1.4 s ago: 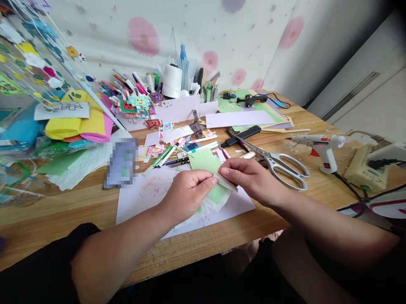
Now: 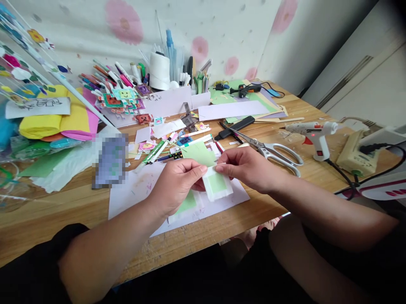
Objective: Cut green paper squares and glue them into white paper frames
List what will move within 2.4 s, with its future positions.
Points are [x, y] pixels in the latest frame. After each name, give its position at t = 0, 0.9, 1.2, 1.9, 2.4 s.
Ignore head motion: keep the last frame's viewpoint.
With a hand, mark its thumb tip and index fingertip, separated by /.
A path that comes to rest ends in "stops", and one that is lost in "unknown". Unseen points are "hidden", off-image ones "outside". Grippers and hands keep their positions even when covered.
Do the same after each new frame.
green paper square with white frame: [217, 183] [216, 174] [217, 171] [218, 179] [214, 175]
right hand: [215, 167]/[221, 174] [211, 153]/[218, 165] [210, 153]/[219, 161] [215, 159]/[221, 172] [213, 167]/[215, 169]

